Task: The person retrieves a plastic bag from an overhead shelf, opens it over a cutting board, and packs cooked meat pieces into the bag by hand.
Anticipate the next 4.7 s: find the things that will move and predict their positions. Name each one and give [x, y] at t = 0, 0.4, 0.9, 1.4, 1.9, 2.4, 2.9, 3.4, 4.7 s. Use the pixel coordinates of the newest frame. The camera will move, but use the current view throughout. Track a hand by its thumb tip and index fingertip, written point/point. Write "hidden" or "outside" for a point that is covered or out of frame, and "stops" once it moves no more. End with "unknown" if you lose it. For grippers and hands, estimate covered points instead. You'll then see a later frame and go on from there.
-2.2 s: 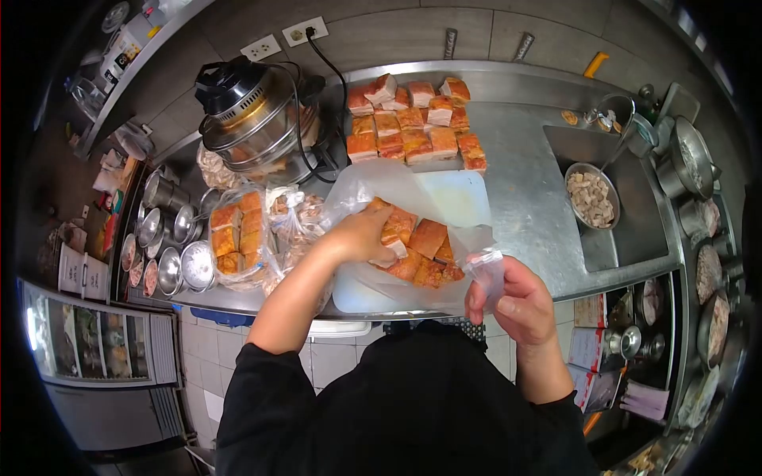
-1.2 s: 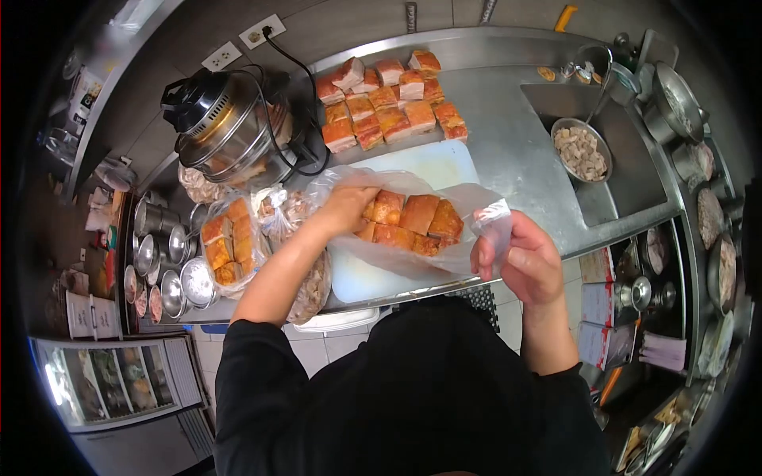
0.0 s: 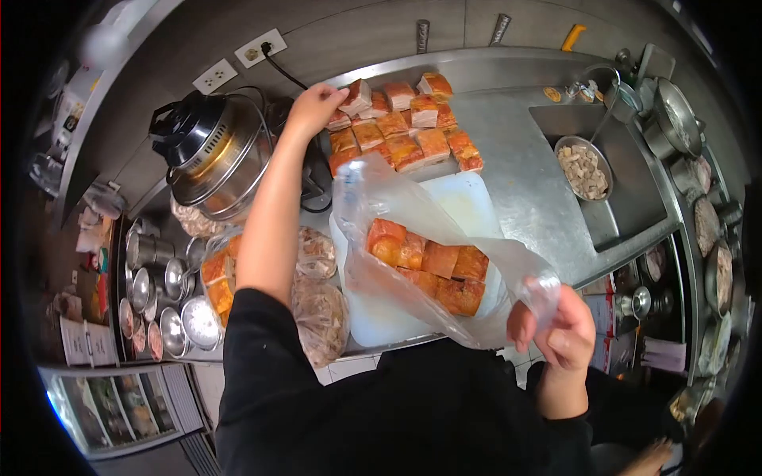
translucent plastic bag: [426, 262] [418, 238] [417, 244] [459, 296] [474, 312] [486, 329] [476, 295] [430, 260] [448, 296]
roast pork belly piece: [355, 96] [357, 90] [360, 74] [440, 277] [424, 250] [417, 242] [400, 243] stops
roast pork belly piece: [336, 118] [336, 118] [336, 118] [336, 118] [336, 118] [336, 118] [336, 118] [340, 109] [337, 225]
left hand: [346, 88]/[337, 93] [377, 92]/[355, 79] [360, 69]/[346, 61] [442, 275]/[437, 245] [439, 262]/[423, 234] [435, 251]/[407, 216] [337, 135]/[336, 129] [353, 102]/[331, 97] [310, 229]/[331, 157]
right hand: [556, 338]/[527, 275] [543, 352]/[532, 291] [550, 351]/[528, 285] [558, 366]/[520, 310] [549, 367]/[518, 325] [567, 360]/[534, 320] [583, 346]/[546, 307] [562, 360]/[540, 324] [576, 350]/[543, 289]

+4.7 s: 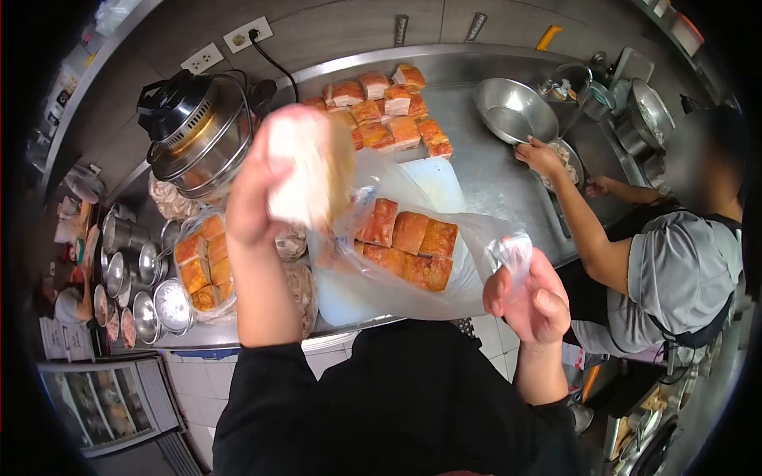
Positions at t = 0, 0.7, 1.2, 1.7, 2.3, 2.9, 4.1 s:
translucent plastic bag: [411, 242] [435, 242] [429, 240] [428, 225] [401, 211] [403, 211] [419, 265]
roast pork belly piece: [307, 167] [442, 235] [418, 223] [407, 232] stops
roast pork belly piece: [345, 93] [345, 93] [345, 93] [345, 93] [345, 91] [324, 83] [372, 283]
left hand: [283, 160]/[307, 109] [455, 226]/[442, 207] [427, 227]/[407, 203] [405, 228]/[410, 220] [365, 93]/[337, 80] [319, 74]/[329, 76] [383, 295]/[365, 268]
right hand: [544, 293]/[505, 238] [544, 298]/[500, 253] [551, 282]/[508, 234] [558, 280]/[512, 234] [530, 300]/[501, 263] [552, 282]/[515, 227] [509, 325]/[460, 295]

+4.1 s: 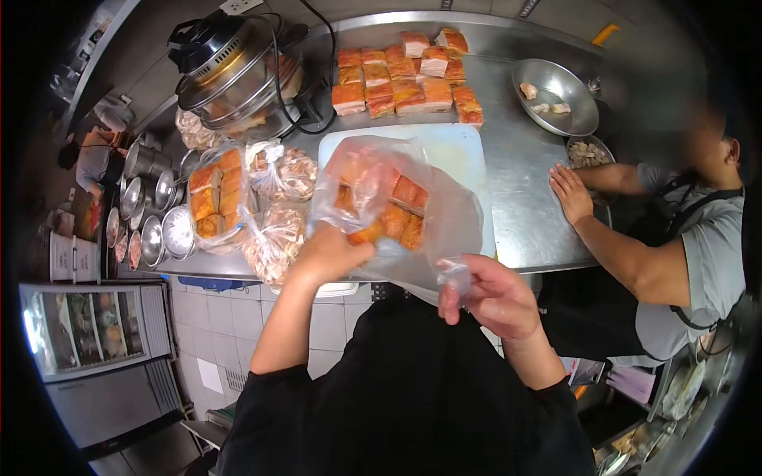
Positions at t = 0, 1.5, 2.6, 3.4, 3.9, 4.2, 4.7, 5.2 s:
translucent plastic bag: [399, 214] [365, 210] [346, 180] [378, 173] [390, 220] [378, 206] [390, 198] [378, 172]
roast pork belly piece: [363, 233] [348, 189] [337, 187] stops
roast pork belly piece: [433, 62] [433, 62] [433, 62] [420, 59] [389, 157] [380, 225] [374, 210] [374, 206]
left hand: [371, 247]/[361, 217] [363, 207]/[325, 166] [373, 35]/[367, 32] [431, 66]/[438, 44] [378, 193]/[393, 103] [372, 249]/[386, 194] [350, 221]/[372, 188] [371, 27]/[369, 18]
right hand: [485, 307]/[441, 259] [456, 285]/[414, 239] [463, 301]/[435, 226] [458, 308]/[444, 241] [503, 293]/[453, 225] [492, 298]/[442, 237] [507, 289]/[458, 231] [499, 291]/[459, 230]

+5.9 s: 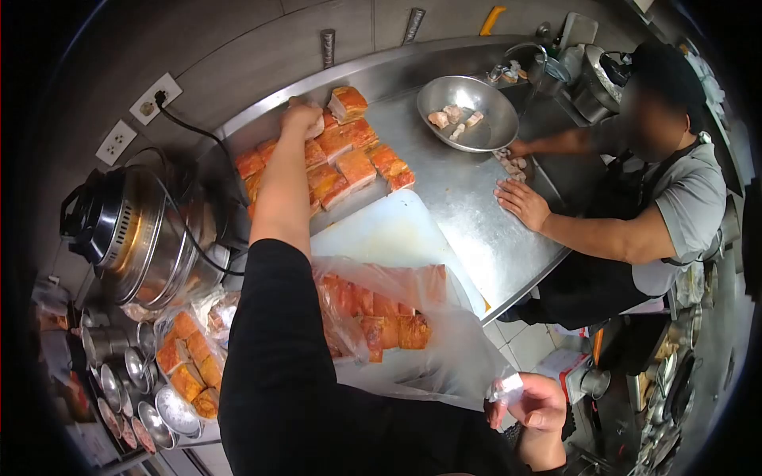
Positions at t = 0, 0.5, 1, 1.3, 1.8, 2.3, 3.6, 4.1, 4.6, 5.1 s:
translucent plastic bag: [399, 324] [409, 370] [430, 387] [428, 376] [432, 378] [389, 326] [420, 375] [417, 362] [403, 391] [381, 361]
roast pork belly piece: [310, 119] [310, 223] [419, 335] [407, 332] [401, 334] stops
roast pork belly piece: [348, 104] [348, 104] [348, 104] [348, 104] [348, 104] [348, 106] [428, 343] [417, 277] [432, 289] [426, 313]
left hand: [319, 109]/[297, 101] [315, 239]/[293, 174] [439, 360]/[415, 330] [424, 340]/[414, 306] [419, 329]/[402, 294] [362, 91]/[346, 73] [438, 339]/[425, 316] [442, 270]/[428, 270] [447, 287]/[427, 272] [234, 211]/[240, 199]
right hand: [533, 421]/[495, 381] [564, 387]/[504, 361] [557, 381]/[500, 369] [555, 369]/[506, 360] [564, 383]/[502, 345] [536, 403]/[496, 357] [574, 391]/[513, 349] [571, 369]/[524, 324] [563, 427]/[524, 360] [559, 432]/[522, 383]

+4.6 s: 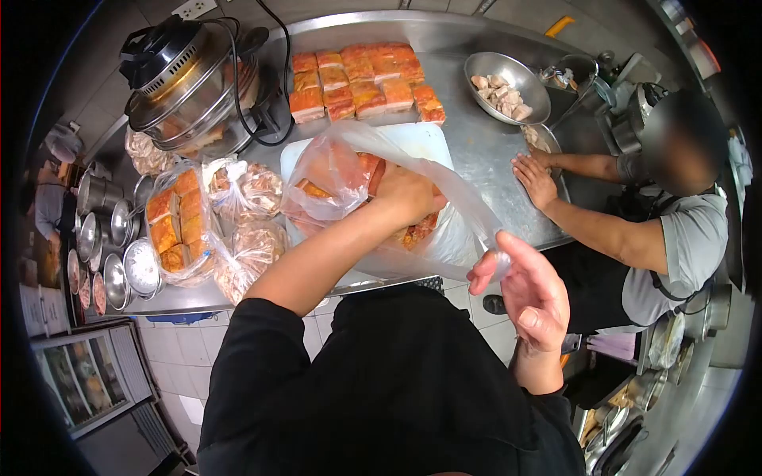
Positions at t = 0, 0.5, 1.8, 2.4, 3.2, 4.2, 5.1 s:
translucent plastic bag: [383, 200] [375, 164] [401, 176] [407, 179] [371, 159] [351, 184] [359, 171]
roast pork belly piece: [307, 105] [307, 105] [408, 184] [425, 244] [430, 234] hidden [444, 245]
left hand: [446, 196]/[431, 181] [313, 28]/[315, 34] [393, 210]/[419, 148] [421, 254]/[424, 251] [434, 236]/[445, 188] [230, 48]/[244, 51] [213, 125]/[241, 136]
right hand: [537, 309]/[505, 220] [535, 295]/[501, 222] [545, 294]/[515, 226] [548, 307]/[518, 241] [545, 289]/[495, 196] [616, 175]/[568, 89] [585, 225]/[552, 135]

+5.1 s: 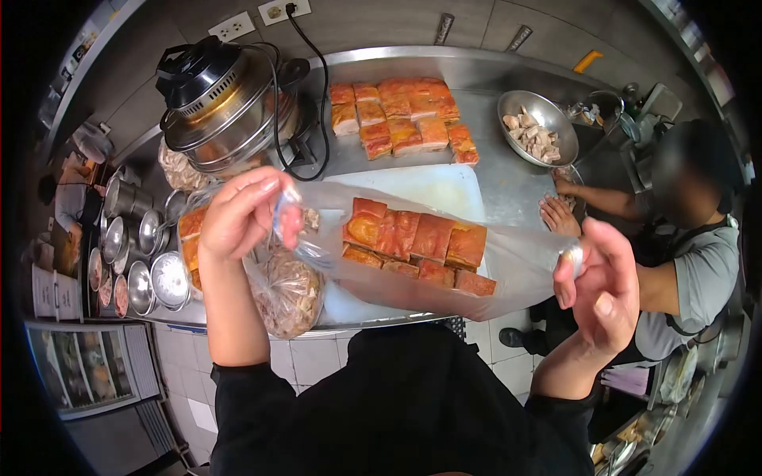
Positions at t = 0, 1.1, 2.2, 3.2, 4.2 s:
translucent plastic bag: [417, 248] [426, 237] [490, 335] [483, 317] [505, 338]
roast pork belly piece: [376, 140] [371, 139] [380, 215] [386, 221] [393, 223]
left hand: [268, 175]/[295, 188] [383, 148]/[367, 128] [396, 235]/[362, 188] [401, 231]/[382, 193] [416, 226]/[380, 177]
right hand: [599, 303]/[582, 214] [560, 352]/[558, 258] [572, 370]/[566, 300] [593, 355]/[572, 268] [601, 337]/[598, 278]

